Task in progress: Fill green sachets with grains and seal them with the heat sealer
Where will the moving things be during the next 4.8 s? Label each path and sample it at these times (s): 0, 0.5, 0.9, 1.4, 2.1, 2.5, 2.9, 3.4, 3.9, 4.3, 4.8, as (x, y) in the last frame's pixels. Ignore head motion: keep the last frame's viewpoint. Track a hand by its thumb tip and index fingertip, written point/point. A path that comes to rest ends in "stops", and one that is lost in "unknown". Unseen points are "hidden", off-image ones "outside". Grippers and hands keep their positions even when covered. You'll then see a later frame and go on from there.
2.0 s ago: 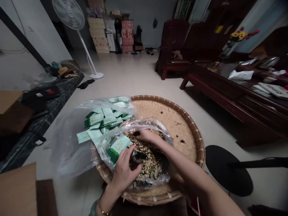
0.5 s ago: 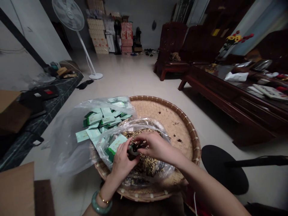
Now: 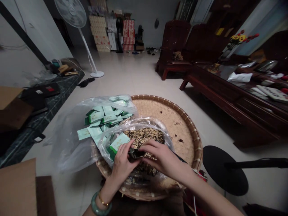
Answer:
green sachet: (134, 155) (137, 159) (136, 156) (139, 150) (141, 155) (140, 151) (141, 155) (144, 158) (145, 160) (146, 152) (145, 159)
left hand: (138, 155)/(134, 139) (135, 159)/(140, 155) (139, 159)/(139, 153) (147, 156)/(145, 147) (142, 146)/(143, 147) (140, 144)/(138, 143) (142, 147)/(139, 146) (146, 151)/(145, 148) (146, 149)/(145, 150) (149, 168)/(149, 161) (150, 150)/(149, 151)
right hand: (143, 158)/(137, 152) (152, 155)/(145, 158) (143, 165)/(140, 160) (143, 147)/(143, 149) (145, 146)/(156, 152) (145, 145)/(147, 138) (146, 151)/(151, 146) (147, 149)/(149, 150) (148, 148)/(152, 150) (154, 143)/(157, 146) (148, 149)/(149, 147)

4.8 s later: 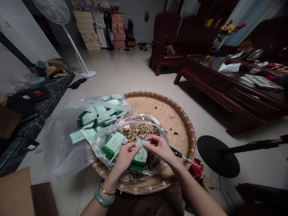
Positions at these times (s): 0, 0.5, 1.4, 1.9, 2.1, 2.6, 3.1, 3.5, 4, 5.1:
green sachet: (140, 155) (141, 158) (142, 153) (142, 156) (142, 156) (143, 152) (143, 155) (139, 148) (142, 160) hidden
black handheld heat sealer: (175, 152) (175, 152) (156, 144) (151, 142) (152, 142) (164, 141) (154, 142) (159, 141) (169, 148) (169, 148)
left hand: (143, 146)/(143, 147) (150, 157)/(147, 153) (149, 154)/(147, 152) (149, 156)/(147, 156) (149, 156)/(146, 155) (148, 154)/(146, 155) (150, 154)/(146, 156) (144, 149)/(143, 145) (144, 145)/(144, 150) (116, 140)/(116, 136)
right hand: (142, 145)/(144, 143) (142, 146)/(143, 146) (156, 156)/(151, 138) (149, 150)/(146, 142) (151, 151)/(147, 140) (156, 144)/(151, 139) (150, 150)/(146, 142) (160, 148)/(157, 141) (143, 146)/(145, 151) (149, 147)/(145, 144)

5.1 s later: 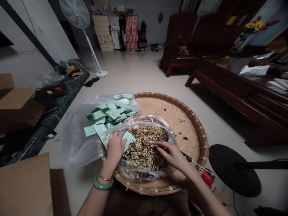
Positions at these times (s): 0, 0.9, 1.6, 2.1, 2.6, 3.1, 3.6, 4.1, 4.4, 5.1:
green sachet: (125, 141) (135, 143) (148, 158) (150, 144) (151, 147) (149, 147) (145, 150) (132, 142) (128, 142) (120, 131)
left hand: (125, 138)/(125, 134) (131, 138)/(133, 137) (144, 143)/(143, 143) (144, 149)/(146, 149) (142, 148)/(145, 145) (146, 152)/(151, 139) (141, 152)/(147, 143) (134, 146)/(134, 140) (132, 145)/(131, 139) (123, 133)/(123, 129)
right hand: (158, 148)/(153, 145) (145, 145)/(143, 132) (149, 143)/(146, 141) (151, 148)/(150, 148) (158, 146)/(156, 156) (154, 144)/(149, 153) (161, 138)/(153, 144) (155, 156)/(152, 155) (163, 151)/(160, 152) (121, 156)/(124, 135)

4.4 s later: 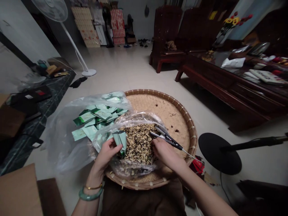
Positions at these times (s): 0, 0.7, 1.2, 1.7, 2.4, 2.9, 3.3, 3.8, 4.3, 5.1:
green sachet: (120, 142) (110, 132) (110, 133) (112, 135) (125, 141) (129, 143) (132, 142) (136, 142) stops
left hand: (123, 144)/(123, 138) (113, 134)/(113, 129) (112, 134)/(113, 128) (114, 136)/(115, 129) (128, 146)/(122, 130) (130, 148)/(131, 137) (133, 147)/(135, 137) (136, 144)/(138, 134) (135, 145)/(134, 133) (134, 146)/(135, 132)
right hand: (155, 147)/(153, 147) (114, 157)/(117, 135) (126, 150)/(127, 137) (127, 148)/(127, 143) (136, 137)/(135, 136) (155, 125)/(148, 130) (154, 124)/(147, 126) (152, 119)/(142, 119) (140, 133)/(133, 133) (143, 135)/(135, 131)

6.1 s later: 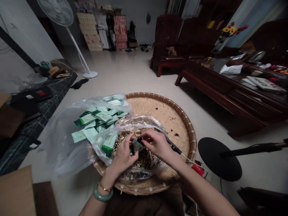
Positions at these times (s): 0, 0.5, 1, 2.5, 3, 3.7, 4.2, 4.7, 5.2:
green sachet: (137, 145) (137, 146) (129, 144) (132, 146) (131, 150) (132, 150) (131, 155) stops
left hand: (135, 150)/(134, 133) (134, 150)/(133, 133) (129, 149)/(124, 132) (134, 154)/(135, 146) (137, 156)/(135, 152) (136, 158)/(136, 149) (136, 149)/(137, 146) (138, 154)/(137, 150) (139, 153)/(136, 150)
right hand: (144, 141)/(140, 140) (141, 139)/(134, 136) (138, 137)/(133, 135) (139, 142)/(139, 144) (136, 150)/(137, 152) (138, 148)/(140, 150) (137, 148)/(139, 150) (131, 146)/(133, 147) (136, 144)/(135, 140)

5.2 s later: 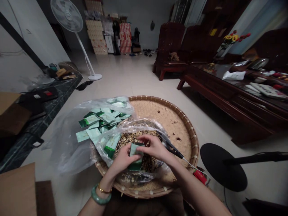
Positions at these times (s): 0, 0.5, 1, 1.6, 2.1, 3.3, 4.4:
green sachet: (135, 157) (134, 158) (136, 156) (134, 154) (134, 153) (139, 157) (140, 163)
black handheld heat sealer: (171, 146) (171, 146) (171, 146) (161, 143) (168, 146) (153, 152) (150, 150)
left hand: (141, 155)/(138, 152) (137, 145)/(136, 147) (142, 153)/(141, 150) (141, 150)/(140, 147) (141, 149)/(139, 146) (145, 155)/(144, 152) (145, 147)/(144, 145)
right hand: (138, 146)/(138, 142) (137, 146)/(140, 146) (143, 143)/(143, 144) (163, 146)/(163, 135) (172, 153)/(170, 147) (158, 160)/(156, 153) (150, 156)/(146, 149)

